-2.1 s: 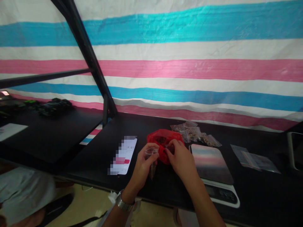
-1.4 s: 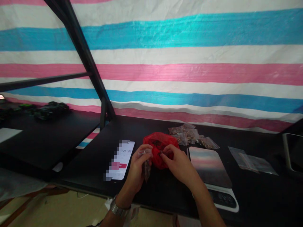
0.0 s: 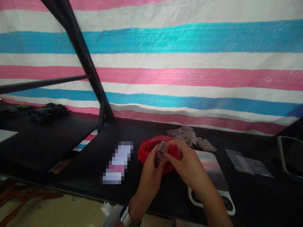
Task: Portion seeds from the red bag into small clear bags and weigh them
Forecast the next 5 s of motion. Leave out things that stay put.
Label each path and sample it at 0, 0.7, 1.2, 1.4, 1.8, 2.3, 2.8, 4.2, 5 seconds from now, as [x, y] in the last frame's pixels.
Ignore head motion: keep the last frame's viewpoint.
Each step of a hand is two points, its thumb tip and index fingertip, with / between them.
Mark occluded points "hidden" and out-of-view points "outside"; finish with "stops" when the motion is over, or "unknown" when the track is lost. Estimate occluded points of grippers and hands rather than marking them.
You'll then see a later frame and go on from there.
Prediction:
small clear zip bag of seeds: [159, 158] [143, 154] [143, 154] [145, 154] [152, 160] [144, 168] [149, 169] [150, 160] [143, 158]
small clear plastic scoop cup: [163, 148] [163, 157] [162, 157] [162, 157] [162, 157] [162, 157] [162, 157] [162, 157] [157, 151]
left hand: [165, 158]/[161, 144] [148, 150]/[142, 140] [148, 149]/[143, 141] [149, 150]/[143, 141] [156, 157]/[151, 144] [146, 163]/[139, 150] [147, 156]/[154, 152] [158, 154]/[153, 150] [149, 156]/[145, 151]
right hand: [167, 154]/[164, 148] [165, 158]/[163, 156] [169, 148]/[165, 132] [171, 150]/[165, 133] [175, 151]/[170, 132] [174, 153]/[164, 138] [171, 155]/[157, 145] [172, 153]/[164, 141] [157, 154]/[155, 148]

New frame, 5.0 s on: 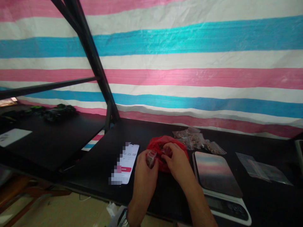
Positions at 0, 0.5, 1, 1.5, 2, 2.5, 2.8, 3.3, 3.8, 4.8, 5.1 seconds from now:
small clear zip bag of seeds: [151, 159] [145, 156] [137, 153] [137, 152] [137, 153] [136, 153] [136, 153] [136, 153] [136, 153] [184, 202] [160, 159]
red plastic bag of seeds: [166, 151] [168, 152] [166, 155] [167, 156] [166, 157] [165, 158] [163, 156] [165, 157] [165, 157] [161, 158] [161, 158]
small clear plastic scoop cup: [165, 152] [161, 149] [160, 153] [161, 153] [161, 153] [163, 152] [163, 151] [163, 151] [166, 152] [169, 150] [173, 153]
left hand: [156, 157]/[153, 152] [153, 153]/[150, 150] [150, 152]/[144, 147] [151, 151]/[144, 146] [150, 151]/[143, 146] [149, 151]/[143, 146] [148, 151]/[142, 147] [149, 150]/[143, 146] [148, 149]/[142, 146] [192, 187]/[181, 183] [166, 156]/[161, 149]
right hand: [164, 155]/[162, 150] [161, 152]/[159, 147] [158, 153]/[156, 148] [157, 154]/[155, 150] [157, 153]/[155, 149] [159, 151]/[157, 150] [160, 149]/[157, 148] [159, 152]/[157, 150] [163, 151]/[161, 150] [172, 148]/[170, 148] [172, 150]/[170, 151]

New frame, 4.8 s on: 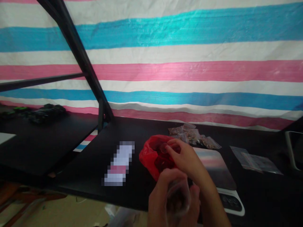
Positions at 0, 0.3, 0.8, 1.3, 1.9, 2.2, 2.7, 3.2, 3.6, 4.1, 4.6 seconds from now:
small clear zip bag of seeds: [178, 201] [154, 157] [153, 156] [151, 156] [142, 161] [145, 160] [148, 159] [149, 159] [146, 158] [141, 159] [152, 157]
red plastic bag of seeds: [159, 156] [159, 156] [159, 156] [159, 156] [153, 152] [155, 152] [157, 156] [158, 158] [157, 161] [157, 163] [162, 157]
small clear plastic scoop cup: [164, 148] [168, 150] [158, 144] [158, 141] [163, 145] [166, 144] [168, 146] [163, 151] [158, 155] [155, 154] [157, 145]
left hand: [186, 184]/[175, 181] [160, 154]/[156, 147] [160, 152]/[158, 149] [158, 150]/[155, 147] [149, 155]/[148, 154] [148, 155]/[149, 154] [148, 157]/[151, 150] [151, 156]/[153, 151] [149, 155]/[150, 149] [146, 154]/[146, 149] [155, 155]/[150, 147]
right hand: [166, 146]/[165, 145] [167, 148]/[165, 148] [161, 150]/[159, 141] [162, 147]/[158, 138] [163, 146]/[160, 143] [166, 145]/[164, 141] [169, 146]/[165, 143] [162, 151]/[160, 148] [163, 154]/[159, 151] [156, 154]/[155, 152] [159, 146]/[159, 141]

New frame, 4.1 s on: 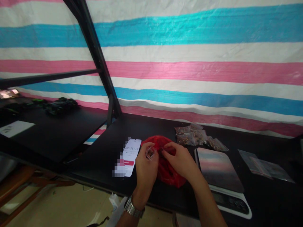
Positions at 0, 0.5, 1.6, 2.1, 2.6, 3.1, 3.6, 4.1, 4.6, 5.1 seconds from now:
small clear zip bag of seeds: [150, 154] [161, 153] [159, 163] [179, 158] [190, 159] [194, 146] [218, 148] [215, 164] stops
red plastic bag of seeds: [165, 159] [170, 151] stops
small clear plastic scoop cup: [162, 151] [168, 142] [167, 150] hidden hidden hidden [172, 146] stops
left hand: [155, 150]/[155, 146] [164, 151]/[159, 143] [156, 158]/[158, 147] [181, 158]/[178, 151] [196, 160]/[191, 153] [194, 139]/[193, 142] [192, 155]/[195, 149] [187, 148]/[191, 147] [188, 147]/[194, 145] [193, 147]/[200, 150]
right hand: [164, 151]/[162, 149] [170, 143]/[169, 138] [166, 152]/[161, 147] [186, 152]/[183, 154] [203, 151]/[199, 156] [205, 134]/[200, 130] [227, 136]/[226, 134] [224, 149]/[218, 145] [260, 147]/[252, 146] [252, 150]/[245, 149]

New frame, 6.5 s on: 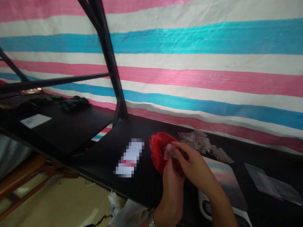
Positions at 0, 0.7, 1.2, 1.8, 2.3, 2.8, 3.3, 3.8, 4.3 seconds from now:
small clear zip bag of seeds: [173, 158] [168, 157] [176, 154] [219, 176] [220, 178] [222, 180] [222, 180] [219, 179] [205, 165]
left hand: [171, 155]/[173, 148] [167, 153]/[175, 150] [171, 155]/[175, 146] [210, 163]/[216, 169] [202, 156]/[205, 158] [194, 161]/[198, 164] [191, 160]/[195, 164] [197, 164]/[200, 168] [198, 158]/[197, 157]
right hand: [174, 149]/[168, 144] [170, 149]/[166, 142] [181, 146]/[178, 145] [226, 164]/[220, 166] [231, 164]/[224, 159] [250, 159]/[240, 158] [249, 156]/[240, 155] [219, 162]/[215, 164] [201, 148]/[197, 150]

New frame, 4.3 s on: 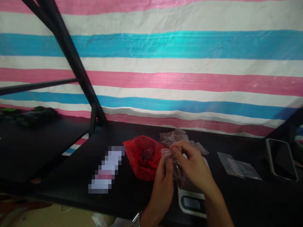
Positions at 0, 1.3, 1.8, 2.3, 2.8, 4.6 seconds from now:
small clear zip bag of seeds: [174, 164] [146, 159] [182, 163] [197, 170] [197, 168] [160, 157]
left hand: [172, 157]/[174, 156] [148, 160]/[150, 152] [170, 158]/[177, 163] [176, 156]/[180, 162] [172, 157]/[177, 164] [155, 152]/[162, 150]
right hand: [173, 148]/[171, 150] [153, 151]/[152, 148] [191, 152]/[193, 159] [206, 159]/[202, 159] [216, 151]/[211, 153] [161, 145]/[159, 143]

